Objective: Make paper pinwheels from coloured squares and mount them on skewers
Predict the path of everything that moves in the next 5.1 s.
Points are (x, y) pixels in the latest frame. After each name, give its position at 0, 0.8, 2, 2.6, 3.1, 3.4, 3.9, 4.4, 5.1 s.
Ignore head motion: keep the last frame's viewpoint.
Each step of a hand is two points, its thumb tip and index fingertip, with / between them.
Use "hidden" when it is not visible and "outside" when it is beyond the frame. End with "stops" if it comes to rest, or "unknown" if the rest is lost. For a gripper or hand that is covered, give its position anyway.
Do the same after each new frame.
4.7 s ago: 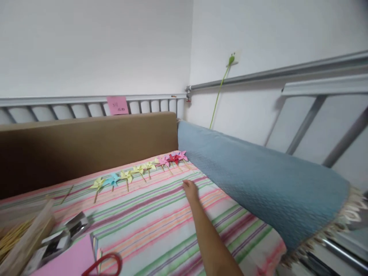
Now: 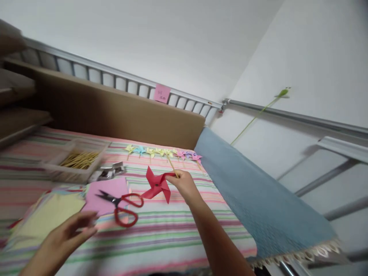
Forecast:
wooden skewer: (173, 166) outside hidden hidden hidden hidden hidden hidden hidden
right hand: (166, 177)/(168, 180) outside unknown

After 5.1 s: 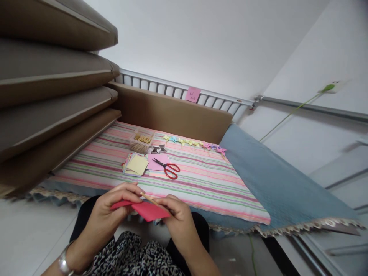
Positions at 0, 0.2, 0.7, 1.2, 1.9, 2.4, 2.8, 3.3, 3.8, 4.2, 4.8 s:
red paper pinwheel: (147, 210) (147, 210) (147, 210) (147, 211) (148, 212) (150, 211) (150, 211) (149, 212) (150, 213) (152, 212) (154, 216)
left hand: (135, 201)/(141, 203) (135, 201)/(141, 203) (134, 201)/(141, 204) (135, 202)/(140, 205) (137, 203)/(142, 207) (138, 204)/(143, 207) (139, 203)/(143, 206) (140, 205)/(143, 207) (140, 207)/(145, 209) (142, 207)/(146, 209) (144, 209)/(149, 210)
right hand: (154, 205)/(149, 203) (154, 205)/(149, 203) (154, 205)/(148, 204) (153, 206)/(146, 206) (154, 209)/(147, 207) (155, 209)/(148, 207) (156, 209)/(148, 208) (155, 210)/(149, 211) (156, 210)/(150, 209) (157, 211)/(151, 211) (160, 213)/(152, 204)

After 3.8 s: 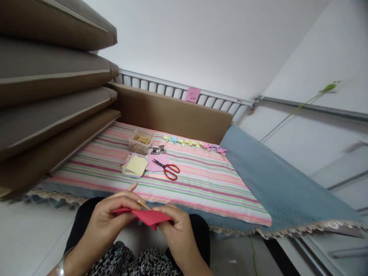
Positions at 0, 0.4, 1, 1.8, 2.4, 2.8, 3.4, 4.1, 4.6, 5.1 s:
red paper pinwheel: (148, 217) (150, 216) (152, 220) (150, 223) (151, 223) (150, 225) (150, 224) (149, 224) (149, 221) (148, 213)
wooden skewer: (145, 206) (148, 205) (148, 206) (147, 209) (148, 210) (147, 209) (147, 209) (147, 210) (146, 209) (151, 211)
left hand: (138, 210)/(142, 213) (140, 211)/(144, 212) (141, 213)/(147, 214) (139, 214)/(146, 218) (140, 214)/(146, 217) (139, 214)/(146, 218) (139, 212)/(144, 217) (138, 213)/(142, 219) (140, 211)/(139, 217) (147, 208)/(141, 195)

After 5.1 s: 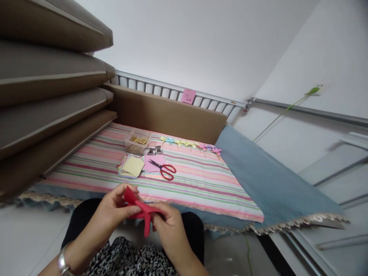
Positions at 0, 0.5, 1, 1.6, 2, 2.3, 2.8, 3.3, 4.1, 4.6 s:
red paper pinwheel: (143, 210) (136, 190) (137, 190) (141, 193) (140, 192) (140, 192) (140, 191) (133, 187) (138, 190) (141, 193)
left hand: (142, 206)/(137, 193) (138, 188)/(136, 181) (139, 189)/(138, 183) (145, 190)/(141, 184) (144, 191)/(141, 183) (144, 191)/(141, 184) (144, 191)/(141, 183) (135, 186)/(133, 180) (138, 191)/(138, 184) (142, 193)/(142, 185)
right hand: (148, 210)/(141, 207) (153, 215)/(150, 215) (158, 202)/(155, 196) (155, 194)/(150, 187) (154, 194)/(147, 192) (154, 195)/(148, 194) (154, 195)/(148, 195) (155, 200)/(152, 191) (150, 191)/(148, 183) (150, 195)/(146, 187)

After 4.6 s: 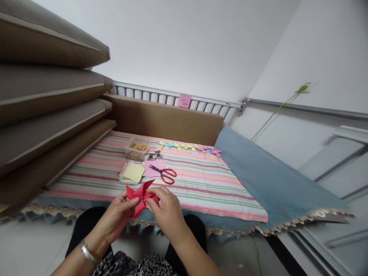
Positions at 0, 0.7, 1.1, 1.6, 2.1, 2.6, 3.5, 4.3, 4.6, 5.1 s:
red paper pinwheel: (141, 197) (139, 199) (145, 175) (146, 160) (145, 158) (147, 163) (148, 162) stops
left hand: (142, 197)/(142, 190) (140, 196)/(141, 192) (146, 174)/(146, 170) (146, 157)/(146, 156) (146, 159)/(145, 158) (150, 161)/(149, 162) stops
right hand: (150, 199)/(145, 191) (154, 215)/(147, 209) (156, 187)/(153, 187) (155, 164)/(152, 164) (153, 158)/(151, 158) (152, 164)/(151, 162) (159, 163)/(159, 162) (155, 163)/(155, 159) (155, 162)/(154, 159) (155, 160)/(154, 160)

